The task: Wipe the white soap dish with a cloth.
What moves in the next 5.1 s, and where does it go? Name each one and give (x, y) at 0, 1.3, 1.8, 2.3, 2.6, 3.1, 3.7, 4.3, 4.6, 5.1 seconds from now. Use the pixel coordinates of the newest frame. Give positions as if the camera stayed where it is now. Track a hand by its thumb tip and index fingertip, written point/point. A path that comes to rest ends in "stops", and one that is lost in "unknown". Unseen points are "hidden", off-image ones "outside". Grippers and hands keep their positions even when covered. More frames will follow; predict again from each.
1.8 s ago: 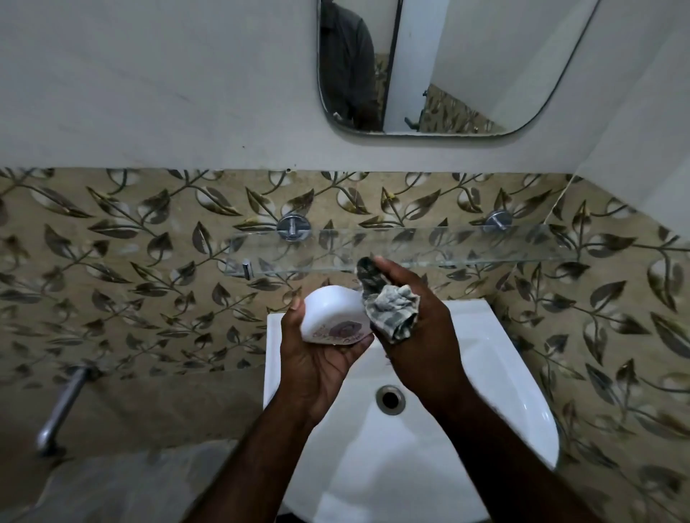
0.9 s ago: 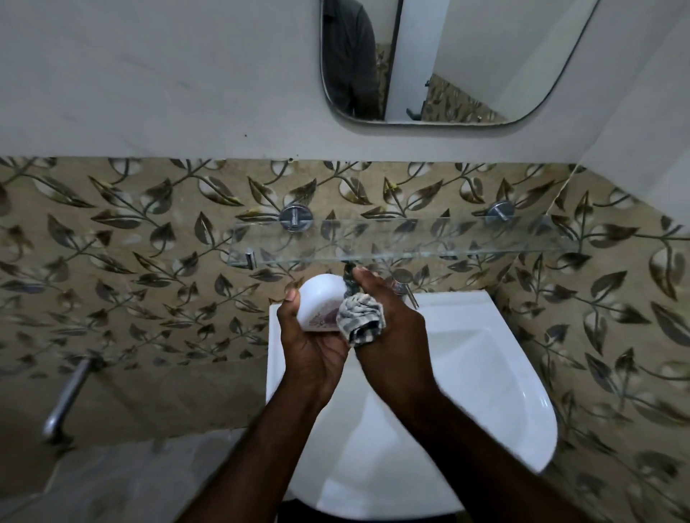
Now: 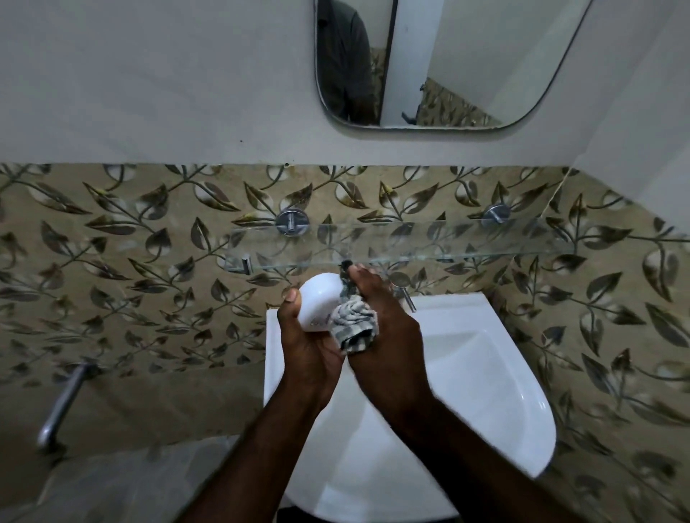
white soap dish: (321, 302) (327, 324) (337, 315) (317, 318) (329, 313) (330, 312) (328, 306) (321, 300) (323, 301) (337, 299)
checkered cloth: (353, 320) (363, 320) (373, 316) (332, 343) (373, 299) (383, 299) (365, 312) (350, 328) (351, 327) (376, 304)
left hand: (309, 289)/(348, 278) (355, 345)/(359, 323) (359, 334)/(362, 309) (339, 331)/(343, 314) (349, 329)/(342, 295) (336, 298)/(325, 281) (355, 323)/(359, 298) (344, 302)/(349, 285) (347, 307)/(350, 281) (344, 316)/(356, 280)
right hand: (343, 316)/(352, 267) (351, 326)/(334, 281) (361, 318)/(359, 272) (335, 338)/(325, 285) (350, 313)/(351, 269) (348, 313)/(348, 288) (351, 318)/(337, 274) (333, 317)/(332, 268) (335, 319)/(337, 268) (359, 298)/(363, 256)

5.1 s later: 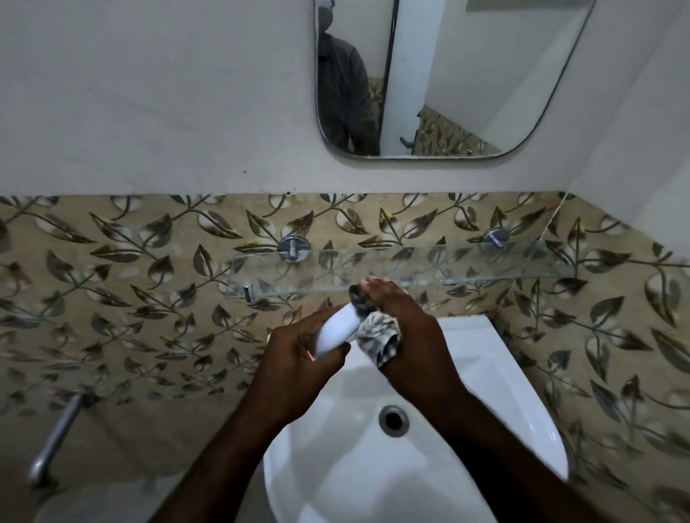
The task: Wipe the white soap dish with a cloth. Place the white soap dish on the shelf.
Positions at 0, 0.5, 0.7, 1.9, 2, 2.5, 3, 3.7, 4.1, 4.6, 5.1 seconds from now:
white soap dish: (339, 329) (345, 322) (347, 344) (338, 327) (342, 327) (332, 317) (343, 303) (456, 254) (474, 249) (457, 253) (457, 253)
checkered cloth: (377, 333) (409, 310) (404, 316) (343, 378) (322, 410) (320, 378) (333, 363) (482, 330) (489, 321) (437, 330) (391, 355)
left hand: (345, 346)/(358, 310) (347, 345)/(340, 304) (346, 350)/(347, 312) (317, 328)/(342, 311) (317, 333)/(344, 319) (309, 335)/(330, 326) (321, 315)/(346, 306) (469, 260)/(440, 214) (483, 259)/(463, 218) (417, 308)/(413, 324) (331, 378)/(284, 342)
right hand: (361, 327)/(364, 284) (381, 323)/(377, 283) (373, 332)/(368, 299) (337, 389)/(324, 362) (322, 407)/(308, 384) (318, 386)/(304, 355) (326, 366)/(307, 333) (484, 314)/(468, 309) (487, 308)/(471, 301) (423, 324)/(416, 315) (384, 349)/(382, 342)

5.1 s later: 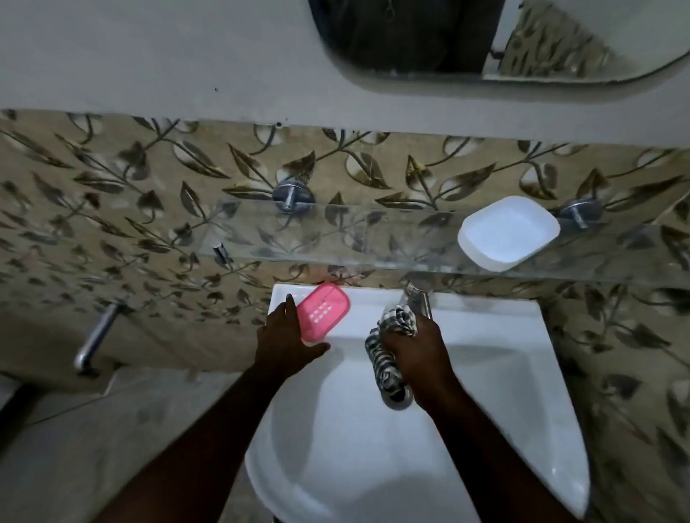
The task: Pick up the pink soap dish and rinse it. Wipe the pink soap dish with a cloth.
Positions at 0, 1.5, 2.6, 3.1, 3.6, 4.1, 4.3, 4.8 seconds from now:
checkered cloth: (389, 347) (413, 355) (445, 338) (450, 355) (465, 364) (462, 378) (443, 358) (449, 376)
pink slotted soap dish: (321, 312) (353, 322) (363, 317) (375, 346) (395, 343) (378, 375) (363, 374) (356, 384)
left hand: (329, 344)/(286, 296) (307, 325)/(314, 305) (309, 353)/(307, 337) (371, 382)/(340, 317) (399, 397)/(373, 321) (381, 359)/(408, 361) (347, 337)/(388, 345) (333, 356)/(383, 341)
right hand: (384, 336)/(381, 331) (393, 324)/(392, 307) (427, 338)/(417, 294) (428, 354)/(424, 317) (447, 365)/(437, 323) (424, 356)/(414, 338) (405, 355)/(408, 295) (427, 388)/(431, 353)

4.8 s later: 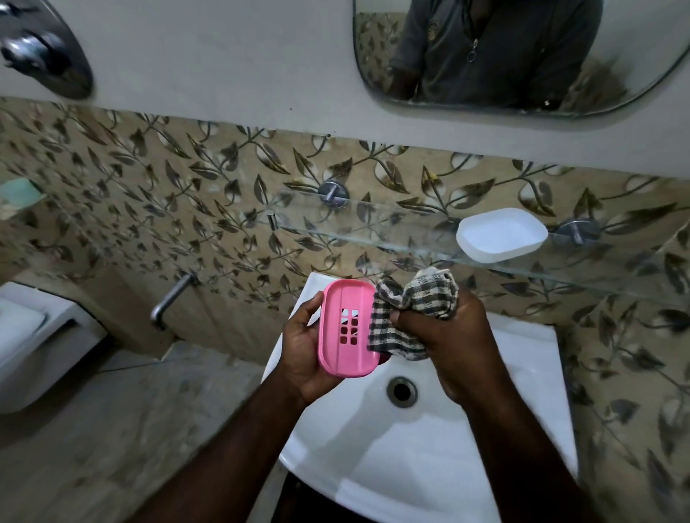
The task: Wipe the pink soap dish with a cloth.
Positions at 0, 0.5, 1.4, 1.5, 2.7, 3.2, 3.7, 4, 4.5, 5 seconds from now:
checkered cloth: (411, 311) (375, 329) (368, 339) (378, 315) (379, 350) (394, 314) (396, 303) (395, 313) (413, 297) (415, 289)
pink slotted soap dish: (349, 328) (356, 331) (357, 316) (357, 318) (371, 299) (367, 323) (378, 330) (381, 327) (385, 325) (385, 316)
left hand: (333, 294)/(377, 301) (346, 288)/(391, 295) (342, 276)/(386, 291) (351, 275)/(399, 293) (347, 258)/(379, 275) (347, 270)/(395, 298) (373, 277)/(407, 298) (369, 274)/(407, 296) (374, 271)/(413, 289) (384, 263)/(414, 276)
right hand: (392, 317)/(399, 292) (358, 328)/(360, 305) (354, 347)/(355, 334) (360, 313)/(367, 301) (368, 360)/(373, 349) (379, 328)/(383, 301) (390, 301)/(398, 293) (384, 314)/(387, 290) (397, 291)/(405, 285) (401, 280)/(410, 282)

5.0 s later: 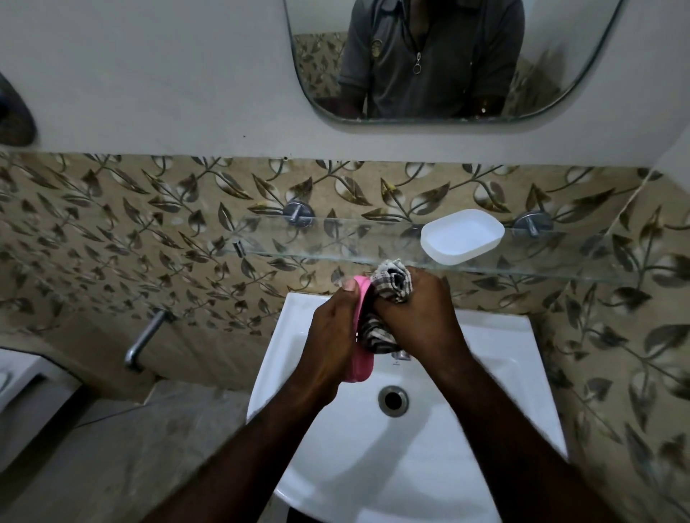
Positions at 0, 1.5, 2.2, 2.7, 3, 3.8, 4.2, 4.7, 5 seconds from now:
checkered cloth: (385, 300) (368, 305) (358, 373) (368, 340) (380, 307) (379, 337) (383, 325) (397, 311) (402, 318)
pink slotted soap dish: (359, 331) (349, 321) (353, 325) (359, 307) (366, 311) (369, 299) (373, 303) (375, 329) (375, 305)
left hand: (351, 279)/(382, 288) (322, 273)/(376, 286) (334, 282)/(372, 309) (342, 266)/(376, 289) (346, 258)/(395, 280) (354, 260)/(379, 281) (351, 260)/(394, 294) (360, 275)/(389, 288) (353, 260)/(394, 282)
right hand: (371, 293)/(380, 294) (352, 318)/(356, 285) (367, 377)/(356, 369) (355, 358)/(358, 336) (362, 320)/(362, 290) (369, 356)/(368, 346) (366, 337)/(370, 324) (392, 319)/(393, 310) (384, 315)/(382, 302)

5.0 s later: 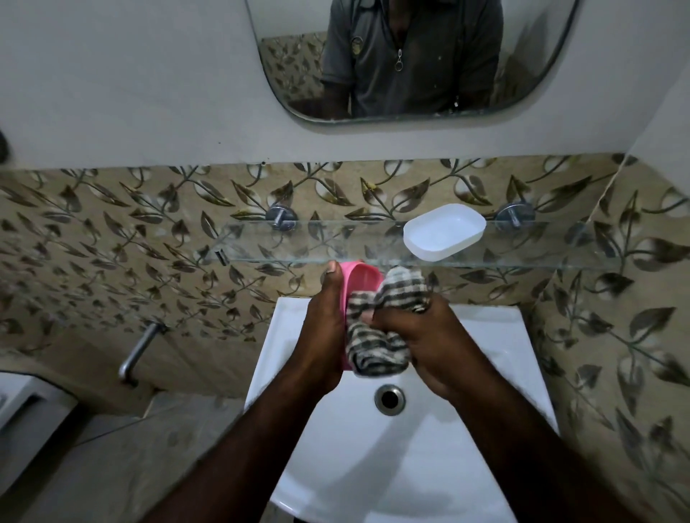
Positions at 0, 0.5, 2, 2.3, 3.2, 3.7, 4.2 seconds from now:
checkered cloth: (384, 318) (356, 310) (356, 298) (360, 311) (303, 315) (306, 306) (265, 330)
pink slotted soap dish: (358, 306) (345, 319) (305, 294) (318, 278) (284, 304) (283, 304) (283, 298)
left hand: (332, 263)/(377, 282) (325, 266)/(372, 287) (306, 275)/(313, 254) (311, 292)/(310, 253) (298, 301)/(274, 324) (288, 295)/(264, 321) (280, 311)/(281, 322)
right hand: (366, 317)/(364, 303) (339, 323)/(335, 303) (320, 293)/(338, 282) (332, 293)/(348, 288) (305, 299)/(295, 278) (300, 309)/(291, 285) (263, 321)/(259, 289)

